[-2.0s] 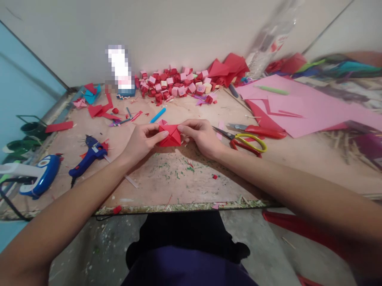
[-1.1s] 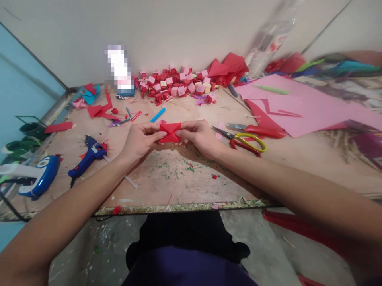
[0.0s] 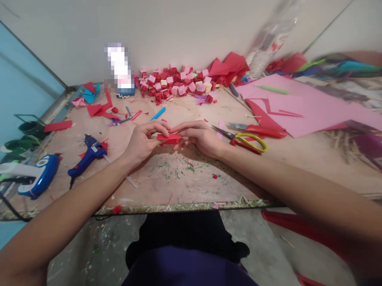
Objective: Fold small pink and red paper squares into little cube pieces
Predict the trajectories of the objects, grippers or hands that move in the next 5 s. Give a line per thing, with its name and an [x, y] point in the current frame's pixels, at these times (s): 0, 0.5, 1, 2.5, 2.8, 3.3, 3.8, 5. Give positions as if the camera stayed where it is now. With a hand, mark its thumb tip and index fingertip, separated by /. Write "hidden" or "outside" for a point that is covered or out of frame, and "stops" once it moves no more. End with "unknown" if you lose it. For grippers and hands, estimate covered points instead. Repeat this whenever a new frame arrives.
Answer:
red folded paper square: [169, 139] [170, 135] [170, 135] [171, 134] [175, 140] [177, 145] [176, 143] [171, 140]
left hand: [174, 137]/[167, 138] [178, 141]/[171, 129] [173, 130]/[168, 138] [169, 132]/[166, 145] [172, 136]/[167, 149] [173, 141]/[168, 152] [172, 138]/[166, 150] [172, 132]/[167, 144]
right hand: [178, 136]/[168, 134] [172, 134]/[170, 134] [169, 135]/[169, 135] [170, 132]/[173, 142] [171, 135]/[175, 146] [172, 136]/[173, 142] [171, 135]/[173, 144] [169, 138]/[170, 146]

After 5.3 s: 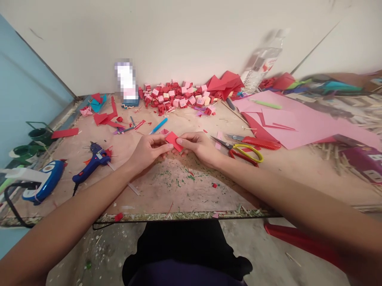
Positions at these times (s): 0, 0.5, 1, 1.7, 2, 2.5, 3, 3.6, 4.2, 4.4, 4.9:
red folded paper square: [174, 141] [173, 142] [174, 142] [174, 143] [175, 143] [174, 143] [173, 143] [177, 147] [178, 154] stops
left hand: [176, 146]/[172, 149] [173, 142]/[169, 147] [174, 144]/[171, 145] [178, 144]/[170, 145] [174, 142]/[171, 144] [174, 141]/[170, 139] [171, 141]/[172, 132] [174, 142]/[173, 148] [173, 145]/[167, 156] [174, 147]/[167, 158] [175, 143]/[169, 153]
right hand: [173, 142]/[173, 146] [172, 148]/[166, 140] [176, 143]/[174, 145] [177, 143]/[173, 143] [177, 142]/[172, 140] [182, 145]/[172, 139] [171, 147]/[169, 150] [171, 148]/[171, 152] [174, 144]/[175, 152] [175, 144]/[178, 154] [173, 147]/[178, 157]

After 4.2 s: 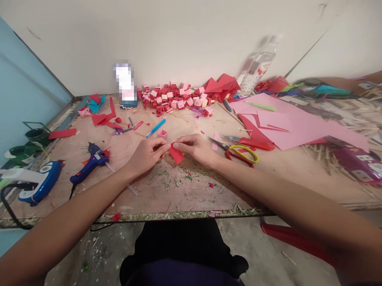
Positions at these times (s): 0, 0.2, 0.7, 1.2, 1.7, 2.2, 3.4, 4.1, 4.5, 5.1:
red folded paper square: [175, 154] [176, 156] [174, 154] [172, 153] [171, 150] [169, 145] [170, 140] [167, 142] [168, 143] [172, 142]
left hand: [171, 146]/[164, 157] [172, 148]/[165, 159] [172, 144]/[167, 153] [171, 143]/[168, 151] [170, 142]/[167, 153] [172, 145]/[169, 153] [175, 146]/[170, 153] [175, 149]/[171, 153] [174, 150]/[174, 151] [167, 143]/[167, 145]
right hand: [172, 144]/[173, 152] [172, 145]/[176, 154] [171, 148]/[176, 157] [169, 151]/[172, 161] [167, 152]/[169, 159] [166, 156]/[167, 159] [168, 153]/[171, 157] [170, 147]/[166, 145] [170, 146]/[165, 143] [175, 143]/[172, 143]

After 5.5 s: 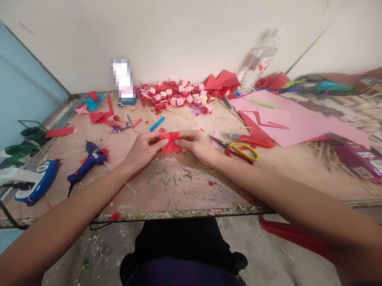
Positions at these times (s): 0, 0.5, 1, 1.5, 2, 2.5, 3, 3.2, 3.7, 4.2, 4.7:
red folded paper square: [170, 142] [170, 142] [173, 142] [173, 138] [174, 137] [174, 139] [168, 131] [165, 130] [170, 129] stops
left hand: [168, 141]/[166, 147] [169, 141]/[165, 148] [170, 143]/[169, 140] [173, 152]/[173, 146] [178, 148]/[175, 149] [176, 145]/[173, 148] [165, 137]/[164, 141] [164, 134]/[163, 139] [168, 143]/[163, 136] [167, 140]/[166, 139] [168, 138]/[166, 139]
right hand: [174, 143]/[169, 142] [172, 143]/[169, 144] [172, 140]/[169, 141] [172, 138]/[172, 139] [172, 137]/[170, 140] [169, 142]/[169, 144] [177, 132]/[178, 126] [173, 142]/[173, 134] [173, 139]/[176, 136] [172, 140]/[174, 138] [171, 138]/[173, 138]

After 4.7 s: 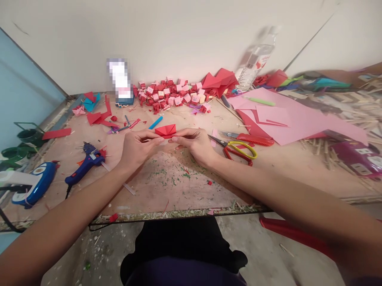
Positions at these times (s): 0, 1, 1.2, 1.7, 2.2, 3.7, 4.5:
left hand: [165, 138]/[164, 139] [168, 139]/[156, 134] [166, 136]/[164, 133] [166, 138]/[166, 142] [165, 137]/[159, 136] [174, 139]/[166, 149] [169, 142]/[163, 153]
right hand: [168, 137]/[171, 138] [168, 139]/[167, 138] [169, 137]/[167, 137] [168, 136]/[170, 140] [171, 132]/[174, 139] [166, 141]/[168, 145] [163, 146]/[165, 150]

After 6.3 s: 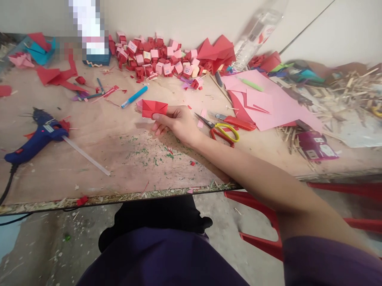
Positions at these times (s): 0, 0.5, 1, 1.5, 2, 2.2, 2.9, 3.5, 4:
red folded paper square: [155, 109] [155, 109] [157, 106] [156, 108] [156, 115] [156, 116] [150, 111] [154, 126] [161, 110]
right hand: [148, 112]/[152, 119] [147, 113]/[150, 119] [151, 110]/[154, 120] [148, 116]/[150, 123] [154, 107]/[152, 116] [154, 111]/[151, 113] [154, 116]/[155, 118] [150, 118]/[153, 119] [158, 100]/[165, 107]

